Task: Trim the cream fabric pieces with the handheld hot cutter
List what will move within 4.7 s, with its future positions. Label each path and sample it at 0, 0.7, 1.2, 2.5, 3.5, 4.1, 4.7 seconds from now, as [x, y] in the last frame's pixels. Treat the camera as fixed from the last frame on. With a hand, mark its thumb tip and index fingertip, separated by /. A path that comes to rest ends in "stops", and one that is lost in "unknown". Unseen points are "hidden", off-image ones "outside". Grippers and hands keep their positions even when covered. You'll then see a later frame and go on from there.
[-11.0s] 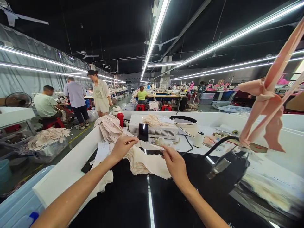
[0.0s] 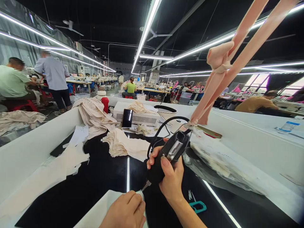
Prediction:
cream fabric piece: [105, 209] [102, 209] [102, 210] [100, 212] [98, 213] stops
right hand: [160, 153]/[163, 142] [160, 153]/[162, 151] [160, 153]/[161, 149] [161, 157]/[161, 151] [158, 156]/[159, 152] [154, 155]/[156, 154] [152, 156]/[156, 154]

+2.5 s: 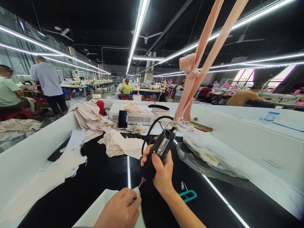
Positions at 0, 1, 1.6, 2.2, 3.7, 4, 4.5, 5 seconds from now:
black handheld hot cutter: [159, 153] [159, 152] [155, 153] [154, 153] [152, 153] [160, 151] [171, 164] [169, 165]
cream fabric piece: [100, 209] [97, 211] [97, 211] [96, 213] [95, 213] [94, 213] [95, 200] [98, 201]
left hand: [139, 200]/[143, 202] [138, 204]/[141, 202] [138, 204]/[141, 202] [138, 205]/[141, 200] [136, 204]/[143, 199] [131, 205]/[138, 195] [125, 197]/[132, 189] [143, 223]/[144, 210]
right hand: [152, 151]/[153, 146] [150, 150]/[152, 147] [146, 151]/[149, 149] [144, 151]/[148, 150] [142, 152]/[145, 151] [150, 150]/[153, 148] [162, 162]/[164, 159] [159, 165]/[162, 161]

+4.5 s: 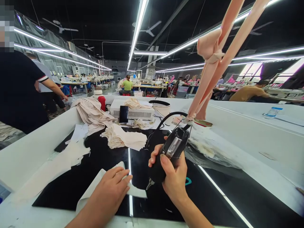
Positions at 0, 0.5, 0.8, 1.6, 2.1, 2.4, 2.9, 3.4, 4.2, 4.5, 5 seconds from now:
black handheld hot cutter: [169, 153] [167, 155] [167, 155] [165, 153] [166, 153] [168, 152] [166, 153] [167, 158] [169, 157] [164, 151] [155, 150]
left hand: [126, 183]/[132, 177] [142, 205]/[143, 194] [140, 205]/[142, 193] [142, 201]/[139, 192] [140, 201]/[142, 192] [139, 202]/[142, 192] [137, 201]/[142, 192] [138, 199]/[141, 191] [133, 197]/[136, 193] stops
right hand: [159, 151]/[162, 149] [157, 153]/[159, 151] [156, 153]/[160, 149] [157, 151]/[160, 145] [155, 151]/[160, 145] [158, 149]/[162, 148] [157, 152]/[160, 149] [157, 155]/[160, 154] [158, 156]/[162, 148] [153, 149]/[157, 146] [145, 149]/[150, 147]

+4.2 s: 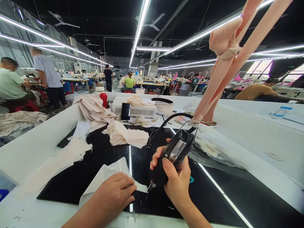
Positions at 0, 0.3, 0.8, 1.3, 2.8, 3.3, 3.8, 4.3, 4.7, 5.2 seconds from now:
black handheld hot cutter: [173, 156] [167, 150] [159, 148] [167, 149] [168, 154] [169, 145] [162, 145] [157, 144] stops
cream fabric piece: [105, 178] [106, 178] [106, 178] [105, 177] [106, 177] [122, 175] [119, 197] stops
left hand: [134, 193]/[138, 190] [135, 194]/[139, 189] [135, 195]/[139, 190] [134, 195]/[139, 188] [131, 193]/[137, 186] [117, 187]/[124, 191] [129, 183]/[136, 172] [129, 189]/[136, 173] [128, 190]/[136, 177] [129, 189]/[135, 177]
right hand: [161, 154]/[165, 146] [156, 147]/[160, 144] [148, 147]/[153, 145] [156, 148]/[161, 147] [157, 152]/[160, 150] [158, 143]/[162, 142] [151, 143]/[154, 142] [147, 142]/[150, 141] stops

